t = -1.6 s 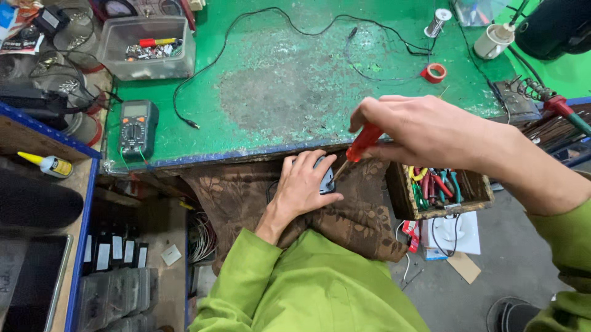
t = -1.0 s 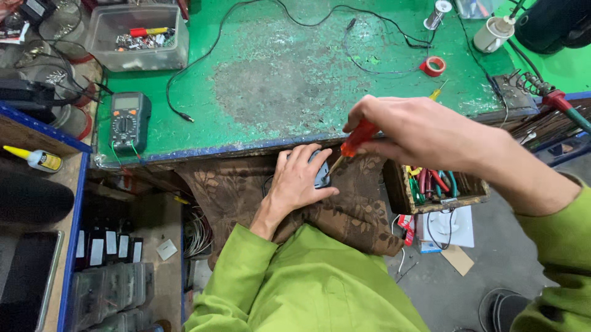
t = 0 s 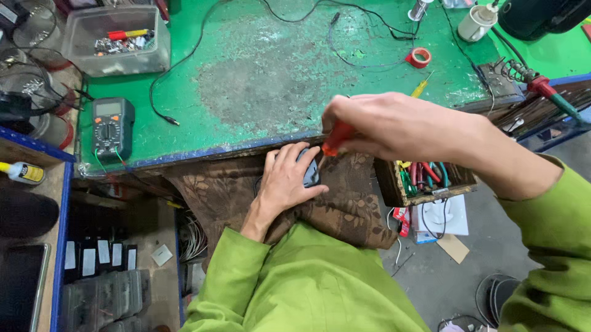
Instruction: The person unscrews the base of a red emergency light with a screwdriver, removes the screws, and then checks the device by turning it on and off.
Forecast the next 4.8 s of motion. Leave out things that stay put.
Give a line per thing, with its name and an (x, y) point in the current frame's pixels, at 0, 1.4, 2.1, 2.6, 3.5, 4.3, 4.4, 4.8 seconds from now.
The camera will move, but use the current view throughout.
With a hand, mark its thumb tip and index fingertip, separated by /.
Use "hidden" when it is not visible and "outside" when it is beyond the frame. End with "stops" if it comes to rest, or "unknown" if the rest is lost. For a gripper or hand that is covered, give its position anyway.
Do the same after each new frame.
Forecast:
red-handled screwdriver: (332, 146) (324, 146) (382, 98) (373, 107) (353, 126) (377, 159) (379, 159) (385, 160)
left hand: (327, 189)/(316, 148) (324, 189)/(315, 148) (323, 194)/(306, 145) (323, 198)/(304, 149) (319, 196)/(296, 145) (321, 198)/(301, 153) stops
right hand: (335, 154)/(336, 136) (325, 157)/(318, 118) (369, 102)/(374, 97) (367, 110)/(373, 107) (340, 133)/(336, 123) (312, 155)/(309, 152) (313, 157)/(310, 151) (315, 156)/(313, 144)

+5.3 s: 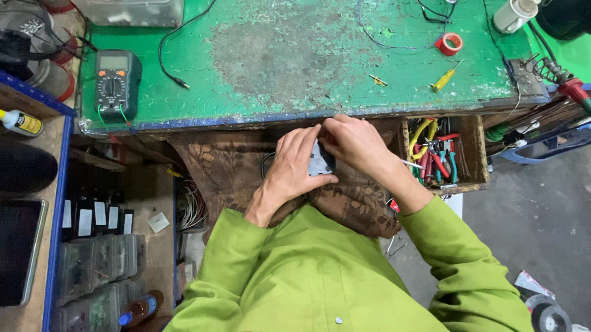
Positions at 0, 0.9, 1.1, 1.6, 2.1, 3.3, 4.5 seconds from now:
red-handled screwdriver: (406, 162) (398, 127) (378, 132) (362, 138) (380, 145) (332, 107) (313, 104)
left hand: (335, 182)/(320, 125) (332, 149)/(330, 144) (332, 150)/(331, 145) (332, 150)/(332, 143) (329, 149)/(328, 143) (337, 148)/(326, 145) (333, 145)/(328, 139)
right hand: (326, 145)/(333, 136) (486, 90)/(449, 85) (440, 95)/(414, 91) (415, 105)/(383, 101) (366, 145)/(348, 124) (400, 26)/(407, 27) unknown

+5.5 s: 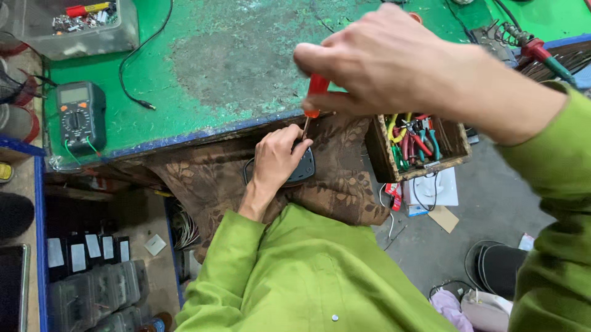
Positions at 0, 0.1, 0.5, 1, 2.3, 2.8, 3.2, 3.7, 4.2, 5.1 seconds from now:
red-handled screwdriver: (313, 103) (313, 104) (318, 105) (318, 115) (329, 104) (336, 100) (336, 100) (329, 102) (334, 100) (333, 96)
left hand: (309, 142)/(296, 142) (309, 142)/(297, 141) (311, 146)/(300, 141) (317, 166)/(305, 141) (320, 170)/(309, 137) (318, 168)/(308, 135) stops
right hand: (305, 100)/(327, 71) (315, 111)/(317, 77) (309, 114)/(340, 73) (311, 121)/(304, 87) (329, 116)/(324, 74) (324, 99)/(354, 61) (326, 102)/(353, 69) (338, 109)/(332, 77) (334, 102)/(349, 69) (330, 97)/(340, 62)

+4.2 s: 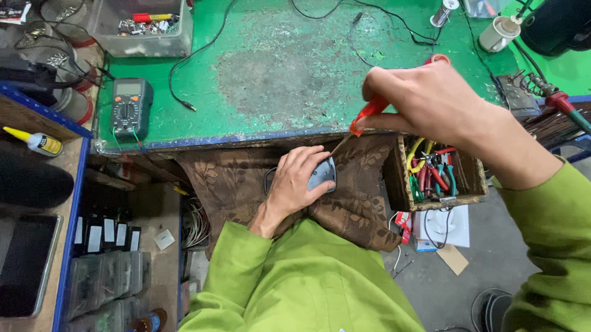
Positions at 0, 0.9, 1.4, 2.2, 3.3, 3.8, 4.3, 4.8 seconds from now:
red emergency light with grey base: (319, 174) (319, 172) (316, 174) (311, 167) (308, 163) stops
long metal screw: (371, 98) (371, 98) (371, 98) (314, 165) hidden hidden hidden hidden
left hand: (332, 184)/(327, 153) (331, 182)/(328, 151) (326, 198)/(318, 150) (324, 195)/(300, 140) (322, 191)/(301, 139) (322, 192)/(300, 139) (318, 191)/(301, 142) (310, 188)/(301, 141)
right hand: (360, 125)/(378, 97) (357, 120)/(370, 90) (403, 68)/(402, 66) (325, 158)/(325, 153) (310, 177)/(308, 174) (311, 176)/(308, 171) (304, 185)/(307, 174) (302, 183)/(305, 175)

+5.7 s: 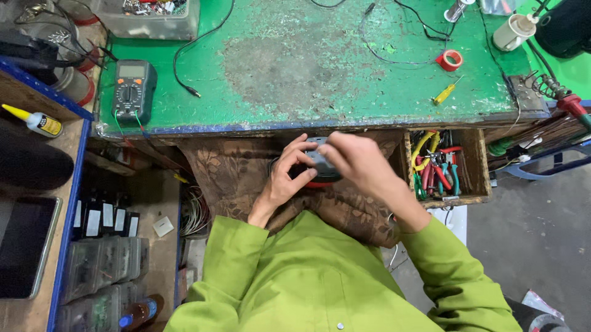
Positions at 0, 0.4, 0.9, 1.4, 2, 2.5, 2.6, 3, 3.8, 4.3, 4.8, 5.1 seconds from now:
red-handled screwdriver: hidden (388, 161) (377, 147) (363, 152) (359, 156) (348, 146) (355, 146) (360, 146) (359, 142) stops
red emergency light with grey base: (320, 161) (327, 163) stops
right hand: (322, 149)/(331, 155) (450, 112)/(405, 128) (456, 105)/(420, 119) (426, 105)/(390, 121) (418, 118)/(382, 129) (355, 152)/(344, 122) (344, 151)/(378, 128) (349, 159)/(390, 132) (351, 154)/(372, 118) (348, 152)/(381, 119) (352, 157)/(388, 121) (357, 154)/(387, 123)

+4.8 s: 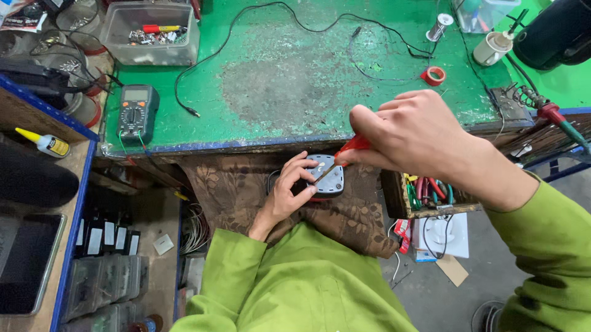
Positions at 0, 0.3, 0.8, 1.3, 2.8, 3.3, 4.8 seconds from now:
right hand: (340, 166)/(371, 132) (344, 163)/(371, 134) (342, 167)/(372, 132) (343, 165)/(363, 137) (342, 160)/(368, 130) (345, 157)/(364, 134) (351, 165)/(342, 134)

